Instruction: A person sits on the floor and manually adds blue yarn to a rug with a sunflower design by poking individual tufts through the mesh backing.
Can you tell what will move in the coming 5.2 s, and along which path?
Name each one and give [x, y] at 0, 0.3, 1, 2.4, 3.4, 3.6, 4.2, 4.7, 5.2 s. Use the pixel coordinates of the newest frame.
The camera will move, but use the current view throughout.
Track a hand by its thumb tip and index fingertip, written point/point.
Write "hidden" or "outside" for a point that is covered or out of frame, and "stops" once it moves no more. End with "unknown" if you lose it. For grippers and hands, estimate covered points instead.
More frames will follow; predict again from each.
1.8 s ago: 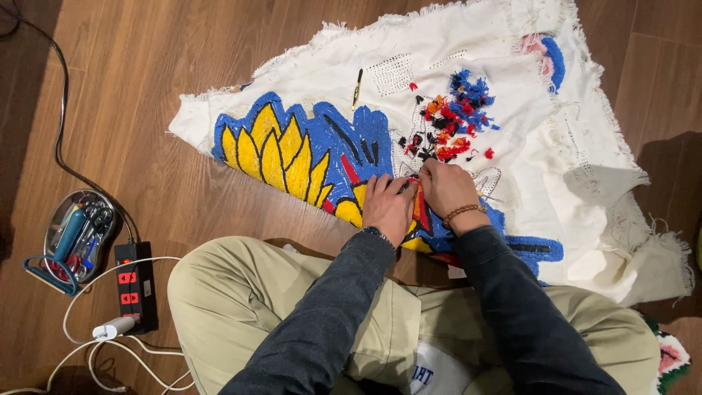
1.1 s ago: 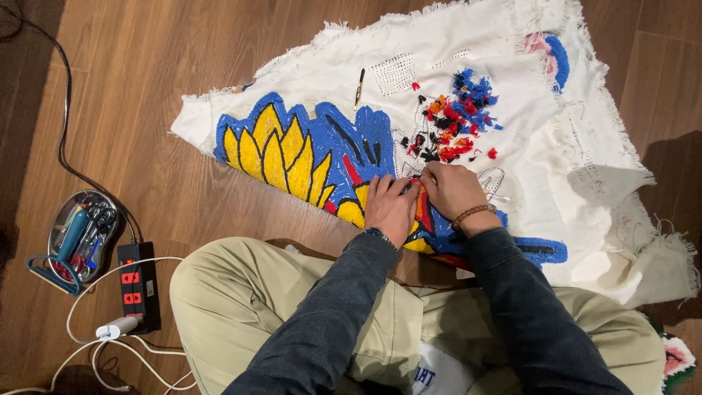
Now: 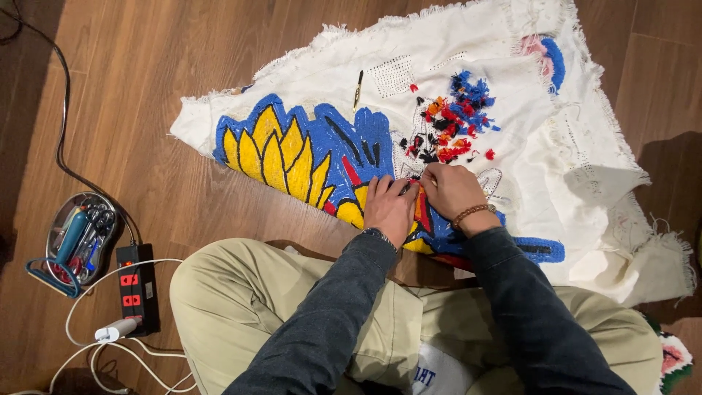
thin wooden-handled yarn tool: [432, 181] hidden hidden [453, 184] [453, 183] [453, 183] [441, 188] stops
left hand: [413, 197]/[419, 185] [413, 197]/[418, 184] [415, 195]/[418, 185] [414, 178]/[420, 177] [410, 176]/[414, 173] [405, 166]/[406, 163] [412, 178]/[414, 177] [414, 168]/[410, 170] [401, 165]/[414, 152]
right hand: [426, 180]/[430, 185] [424, 179]/[428, 184] [423, 174]/[426, 178] [441, 185]/[438, 185] [440, 183]/[437, 184] [439, 184]/[437, 186] [432, 186]/[431, 187] stops

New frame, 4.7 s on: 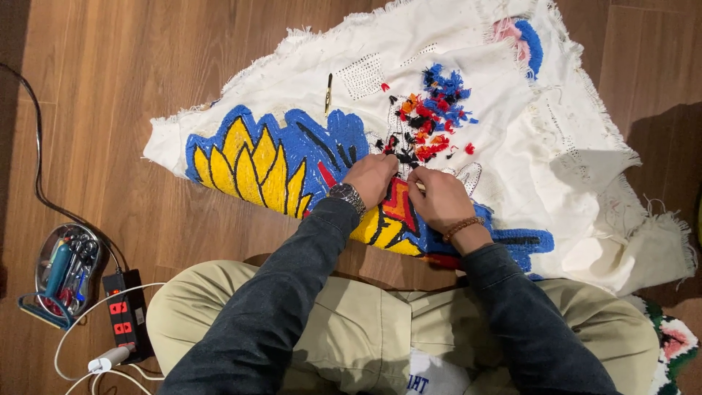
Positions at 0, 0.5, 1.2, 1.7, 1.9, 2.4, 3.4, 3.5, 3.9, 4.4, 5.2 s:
thin wooden-handled yarn tool: [420, 187] [418, 189] [397, 183] [396, 181] [395, 179] [397, 180] [408, 181] [409, 181] [408, 181] [407, 181] [399, 180]
left hand: [395, 169]/[392, 171] [383, 167]/[396, 152] [386, 191]/[385, 176] [389, 192]/[387, 173] stops

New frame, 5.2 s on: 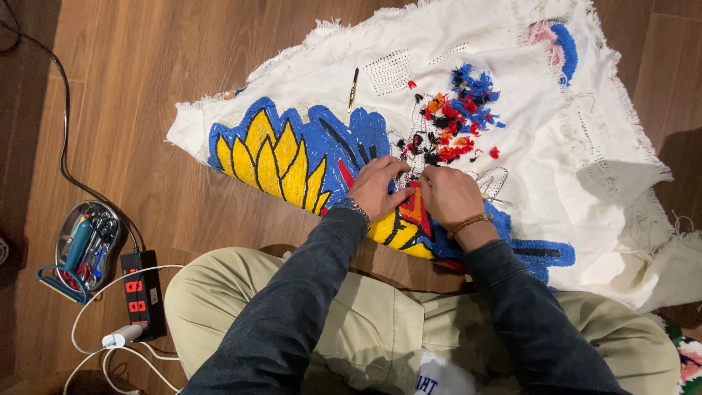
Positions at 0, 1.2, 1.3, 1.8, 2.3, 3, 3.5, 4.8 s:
thin wooden-handled yarn tool: [421, 179] [440, 183] stops
left hand: [413, 190]/[410, 171] [410, 168]/[409, 171] [403, 159]/[404, 163] [412, 175]/[410, 162] [417, 191]/[404, 160] stops

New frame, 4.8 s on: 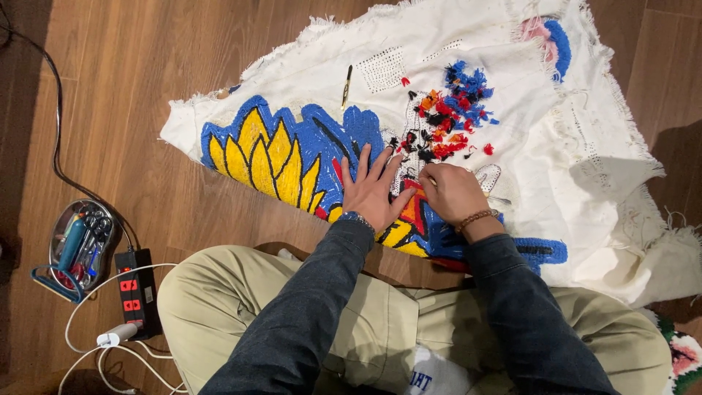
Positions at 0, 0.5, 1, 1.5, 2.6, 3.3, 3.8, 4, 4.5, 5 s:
thin wooden-handled yarn tool: [432, 181] [437, 181] [429, 180] [432, 178] [418, 174] [444, 166] [446, 178] [445, 179] [431, 180] [423, 177]
black yarn tuft: hidden hidden hidden hidden hidden [416, 170] [415, 169] [412, 132] [405, 124] [405, 124]
left hand: [412, 188]/[401, 154] [412, 188]/[401, 154] [412, 188]/[402, 153] [412, 188]/[401, 154] [413, 186]/[402, 154] [413, 189]/[402, 151] [414, 168]/[411, 168] [404, 138]/[406, 128] [407, 190]/[403, 168] [404, 189]/[403, 166]
right hand: [424, 179]/[424, 183] [426, 179]/[428, 182] [423, 179]/[424, 183] [424, 177]/[425, 179] [421, 176]/[422, 183] [435, 159]/[429, 152] [436, 172]/[432, 173] [433, 174]/[429, 172] [424, 181]/[423, 182] [421, 177]/[423, 180]

